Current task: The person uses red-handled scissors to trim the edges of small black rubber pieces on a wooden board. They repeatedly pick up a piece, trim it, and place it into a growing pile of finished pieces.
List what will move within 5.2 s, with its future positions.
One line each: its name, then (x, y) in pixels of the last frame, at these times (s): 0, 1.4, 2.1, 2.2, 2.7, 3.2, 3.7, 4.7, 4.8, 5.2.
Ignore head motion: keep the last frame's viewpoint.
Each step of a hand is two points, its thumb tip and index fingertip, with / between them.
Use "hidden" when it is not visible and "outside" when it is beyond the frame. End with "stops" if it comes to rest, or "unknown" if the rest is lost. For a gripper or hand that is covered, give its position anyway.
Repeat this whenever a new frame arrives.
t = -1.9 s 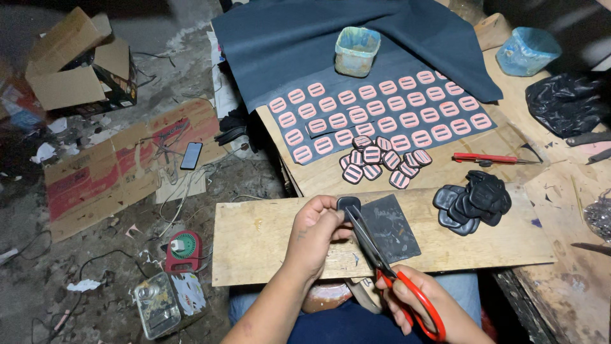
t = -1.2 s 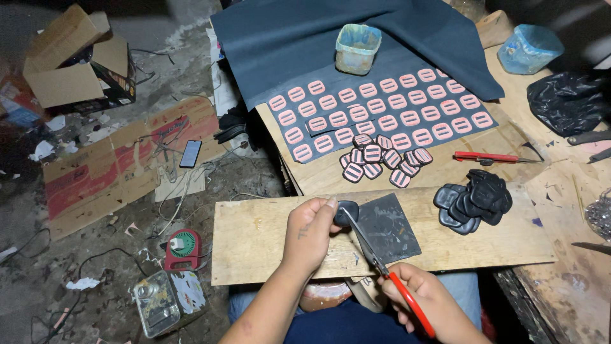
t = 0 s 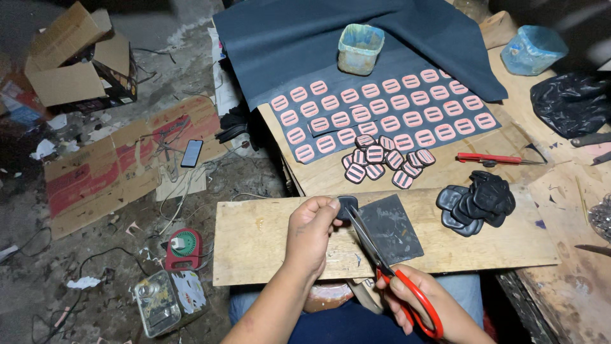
left hand: (336, 204)/(341, 207) (339, 209)/(344, 214) (337, 205)/(344, 208) (336, 205)/(344, 209) (336, 206)/(343, 211) (338, 210)/(335, 196) (343, 213)/(344, 203) (347, 213)/(345, 214) stops
right hand: (392, 281)/(381, 289) (383, 279)/(376, 287) (389, 281)/(380, 284) (388, 281)/(379, 286) (384, 281)/(380, 290) (389, 283)/(380, 288) (382, 289)/(385, 290) (391, 282)/(378, 287) stops

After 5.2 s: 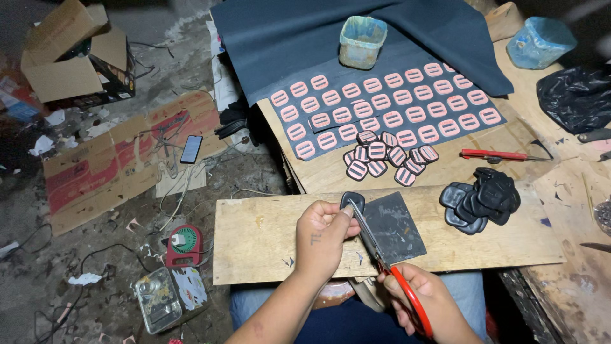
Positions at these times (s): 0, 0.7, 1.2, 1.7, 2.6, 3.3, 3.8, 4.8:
red-handled scissors: (387, 268) (388, 272) (404, 265) (508, 196) (404, 257) (395, 264) stops
small black rubber piece: (352, 204) (346, 205) (354, 210) (476, 200) hidden hidden hidden hidden
small black rubber piece: (357, 170) (357, 170) (357, 170) (357, 170) (347, 193) (351, 203) stops
left hand: (349, 209)/(346, 212) (339, 207)/(340, 199) (349, 215)/(350, 202) (375, 193)/(377, 184) (344, 196)/(344, 181) (338, 199)/(337, 190) (341, 200)/(343, 193) (345, 202)/(346, 198)
right hand: (389, 279)/(383, 285) (390, 285)/(390, 292) (394, 281)/(395, 270) (478, 211)/(505, 202) (411, 272)/(392, 264) (410, 275)/(384, 279) (390, 277)/(384, 281) (400, 274)/(381, 281)

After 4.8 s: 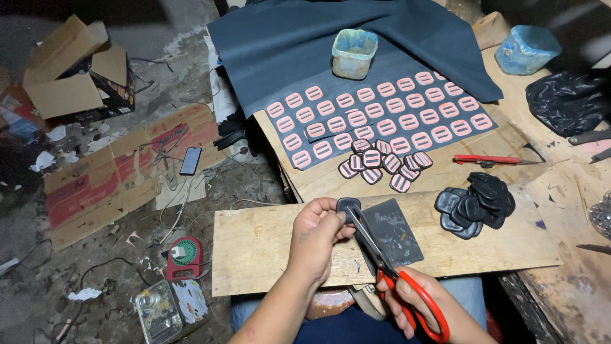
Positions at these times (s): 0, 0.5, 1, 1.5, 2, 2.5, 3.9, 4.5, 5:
right hand: (399, 281)/(381, 289) (401, 279)/(384, 293) (388, 289)/(392, 297) (386, 296)/(393, 288) (383, 299)/(389, 288) (380, 300)/(386, 284) (389, 299)/(394, 287) (389, 294)/(381, 298) (394, 288)/(383, 297)

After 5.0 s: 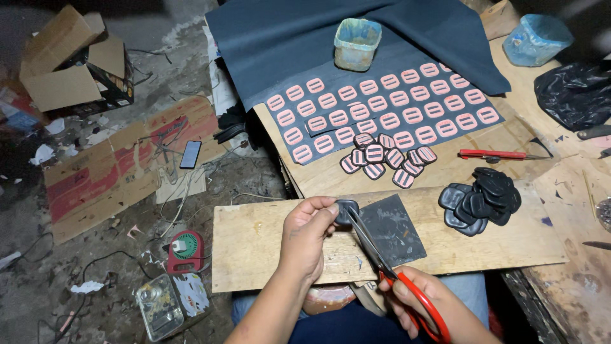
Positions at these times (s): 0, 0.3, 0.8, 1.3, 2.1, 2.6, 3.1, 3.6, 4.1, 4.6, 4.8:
left hand: (335, 208)/(336, 203) (337, 211)/(340, 205) (336, 208)/(340, 203) (338, 209)/(338, 198) (338, 210)/(337, 203) (339, 211)/(337, 204) (339, 213)/(336, 200) (335, 208)/(339, 208) (333, 204)/(341, 211) (330, 205)/(341, 217) (333, 205)/(342, 217)

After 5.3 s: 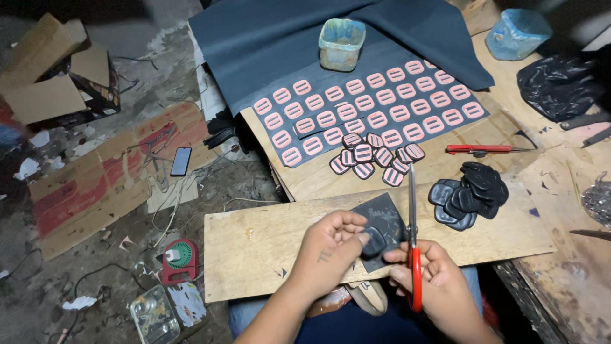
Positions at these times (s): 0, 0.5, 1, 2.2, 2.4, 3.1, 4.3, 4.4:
red-handled scissors: (413, 244) (492, 184) (474, 210) (387, 270) (384, 269) (385, 272) (378, 273) (378, 273)
small black rubber piece: (371, 242) (464, 194) (463, 188) stops
small black rubber piece: (392, 177) (392, 177) hidden (333, 211) (333, 208) (339, 207) stops
left hand: (364, 238)/(364, 225) (386, 187)/(386, 183) (389, 178)/(382, 166) (332, 214)/(330, 195) (330, 208)/(327, 202) (327, 210)/(331, 209) (329, 210)/(335, 214) (329, 210)/(335, 214)
right hand: (400, 271)/(403, 247) (469, 204)/(491, 194) (449, 228)/(468, 219) (392, 296)/(380, 280) (391, 293)/(375, 281) (390, 288)/(376, 282) (380, 283)/(372, 287) (379, 282)/(374, 285)

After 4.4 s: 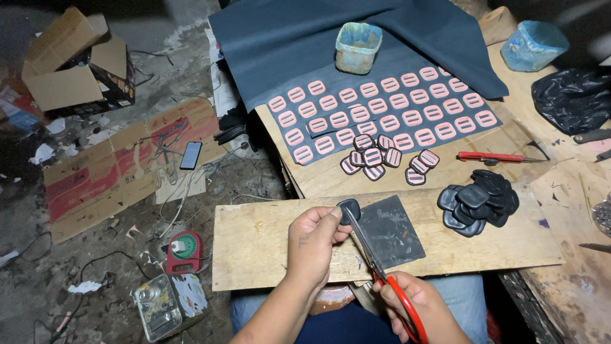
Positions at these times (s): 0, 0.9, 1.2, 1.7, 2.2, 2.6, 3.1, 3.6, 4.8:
right hand: (383, 287)/(378, 290) (381, 285)/(379, 295) (381, 284)/(380, 295) (385, 285)/(383, 295) (380, 291)/(378, 296) (382, 289)/(375, 294) (381, 288)/(378, 297) (384, 287)/(382, 298) (386, 291)/(390, 304)

